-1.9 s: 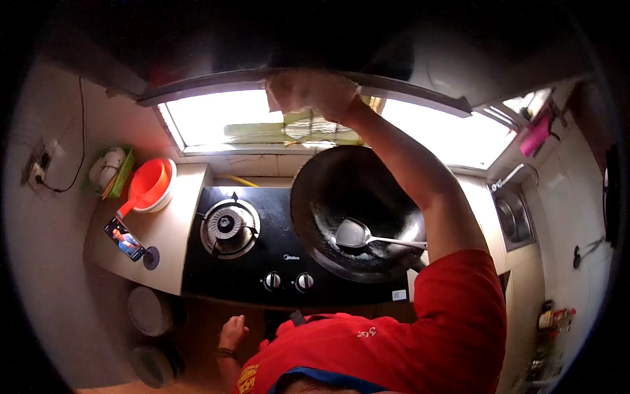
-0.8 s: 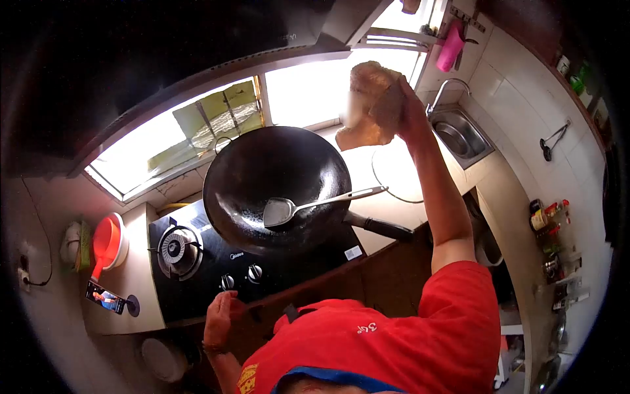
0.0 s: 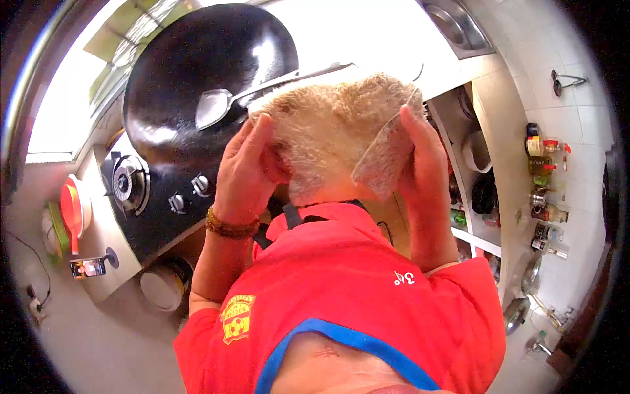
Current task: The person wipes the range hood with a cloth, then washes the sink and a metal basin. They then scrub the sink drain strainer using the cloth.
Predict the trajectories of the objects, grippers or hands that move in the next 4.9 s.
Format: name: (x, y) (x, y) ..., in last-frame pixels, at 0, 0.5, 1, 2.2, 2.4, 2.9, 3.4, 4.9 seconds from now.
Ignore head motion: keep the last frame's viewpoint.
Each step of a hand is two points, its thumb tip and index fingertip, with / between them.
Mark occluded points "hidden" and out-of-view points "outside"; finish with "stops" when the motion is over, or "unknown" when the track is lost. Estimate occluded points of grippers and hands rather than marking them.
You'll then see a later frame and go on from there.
beige cleaning cloth: (337, 136) (413, 65) hidden hidden hidden outside outside (79, 30)
left hand: (261, 121)/(282, 114) (463, 93)/(473, 68) (274, 131)/(260, 83) (226, 159)/(223, 138) (227, 172)/(222, 152) (237, 192)/(233, 171) (248, 172)/(246, 154) (153, 293)/(151, 281)
right hand: (409, 104)/(381, 97) (398, 71)/(397, 61) unknown

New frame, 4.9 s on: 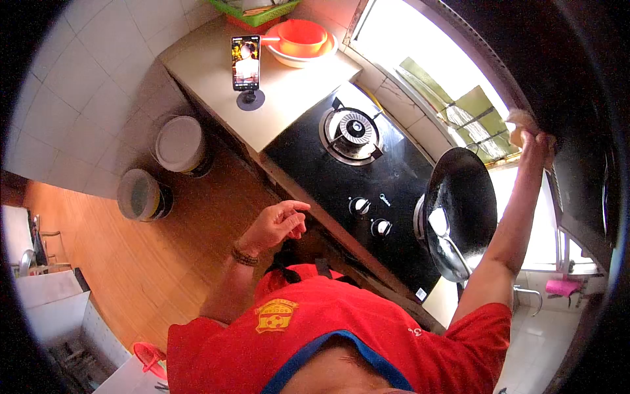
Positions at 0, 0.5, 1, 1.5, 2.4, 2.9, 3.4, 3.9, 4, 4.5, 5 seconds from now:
beige cleaning cloth: (522, 128) (544, 183) (547, 188) (473, 51) (414, 23) (438, 28) (517, 142) (548, 234) (542, 235) (533, 168) (410, 9)
left hand: (301, 217)/(307, 208) (323, 230)/(328, 221) (315, 205)/(319, 201) (241, 151)/(246, 149) (228, 150)/(233, 149) (272, 167)/(275, 164) (335, 189)/(335, 185) (370, 179)/(369, 173) (370, 184)/(370, 178) (313, 178)/(313, 172) (215, 154)/(220, 150)
right hand: (546, 121)/(544, 117) (564, 174)/(562, 168) (549, 166)/(547, 160) (498, 50)/(495, 47) (419, 14)/(427, 13) (443, 35)/(441, 25) (522, 154)/(525, 148) (545, 235)/(545, 234) (550, 235)/(549, 230) (549, 163)/(546, 151) (440, 10)/outside

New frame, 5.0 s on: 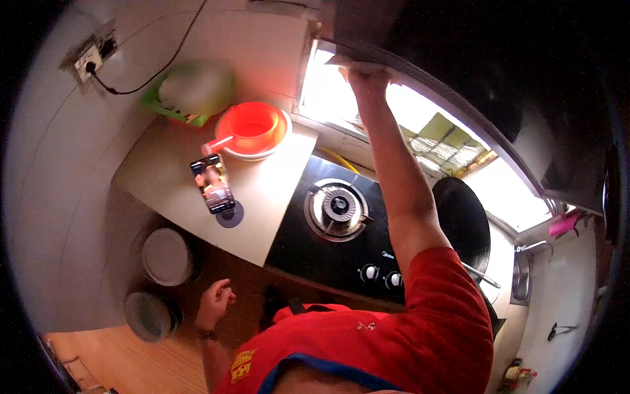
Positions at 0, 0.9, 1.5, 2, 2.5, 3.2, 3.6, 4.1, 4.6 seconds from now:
beige cleaning cloth: (359, 67) (328, 208) (443, 378) outside outside outside outside outside outside
left hand: (228, 290)/(229, 282) (248, 294)/(249, 285) (410, 370)/(413, 363) (443, 372)/(443, 368) outside outside outside outside outside
right hand: (389, 57)/(369, 44) (360, 196)/(337, 187) (449, 382)/(448, 374) outside outside outside outside outside outside

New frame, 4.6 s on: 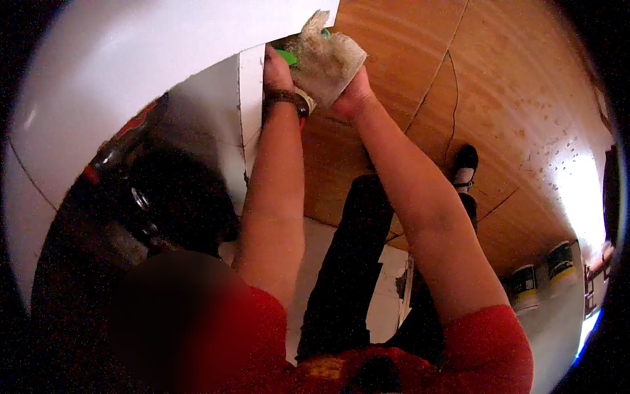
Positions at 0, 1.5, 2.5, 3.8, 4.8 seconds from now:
beige cleaning cloth: (325, 61) outside (198, 375) (195, 368) hidden
left hand: (264, 43)/(275, 53) outside (237, 371)/(236, 366) (220, 339)/(221, 337) (231, 309)/(233, 306)
right hand: (344, 41)/(309, 40) outside (199, 380)/(192, 371) (202, 372)/(188, 365) (220, 316)/(225, 310)

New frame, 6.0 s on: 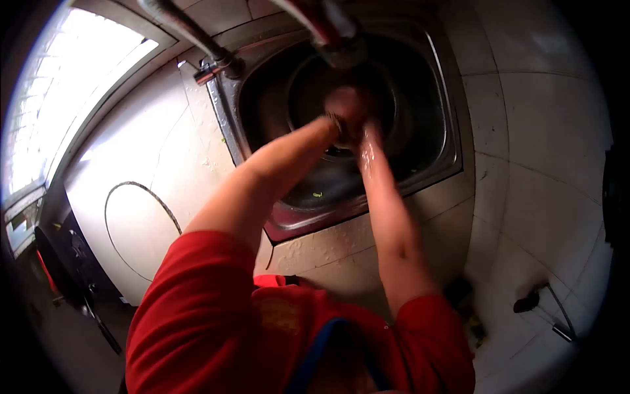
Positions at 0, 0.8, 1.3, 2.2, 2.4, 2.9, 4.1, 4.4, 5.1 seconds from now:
beige cleaning cloth: hidden hidden hidden (372, 130) (366, 120) (418, 69) (399, 150) (369, 170) (419, 82)
round metal basin: (342, 103) (342, 103) (342, 103) (342, 103) (342, 103) (329, 112) (328, 112) (320, 111) (325, 118)
left hand: (366, 110)/(361, 111) (387, 133)/(388, 121) (373, 114)/(365, 108) (363, 112)/(358, 119) (345, 100)/(336, 102) (290, 95)/(288, 73) (283, 101)/(273, 82) (276, 93)/(266, 81) (279, 103)/(285, 88)
right hand: (365, 108)/(353, 107) (379, 117)/(366, 102) (373, 105)/(361, 101) (372, 125)/(356, 115) (364, 119)/(372, 112) (410, 82)/(408, 77) (386, 161)/(387, 153) (379, 171)/(377, 162) (421, 79)/(417, 67)

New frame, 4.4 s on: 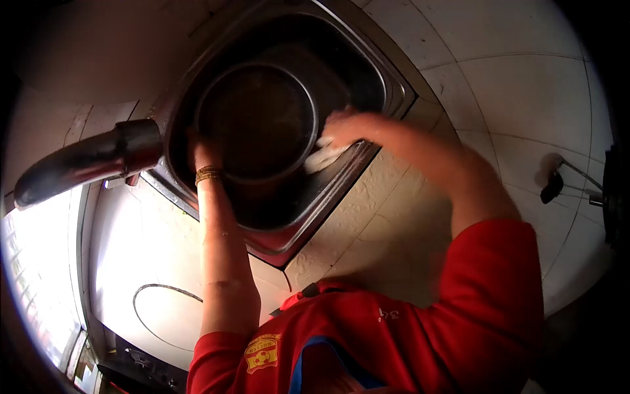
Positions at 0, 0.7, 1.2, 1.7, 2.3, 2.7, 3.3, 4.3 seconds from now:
beige cleaning cloth: (327, 151) (320, 41) (346, 67) (336, 64) (269, 210) (324, 167) hidden (171, 166)
round metal basin: (256, 123) (263, 127) (263, 126) (262, 124) (267, 108) (286, 92) (409, 146) (427, 175)
left hand: (208, 135)/(194, 130) (215, 142)/(212, 125) (219, 138)/(199, 122) (209, 145)/(207, 141) (221, 149)/(216, 143) (219, 144)/(212, 120) (336, 170)/(331, 156) (179, 272)/(170, 261)
right hand: (336, 146)/(330, 138) (320, 39)/(309, 29) (354, 53)/(342, 43) (329, 55)/(316, 36) (263, 216)/(269, 207) (314, 177)/(313, 154) (265, 241)/(270, 217) (176, 167)/(171, 154)

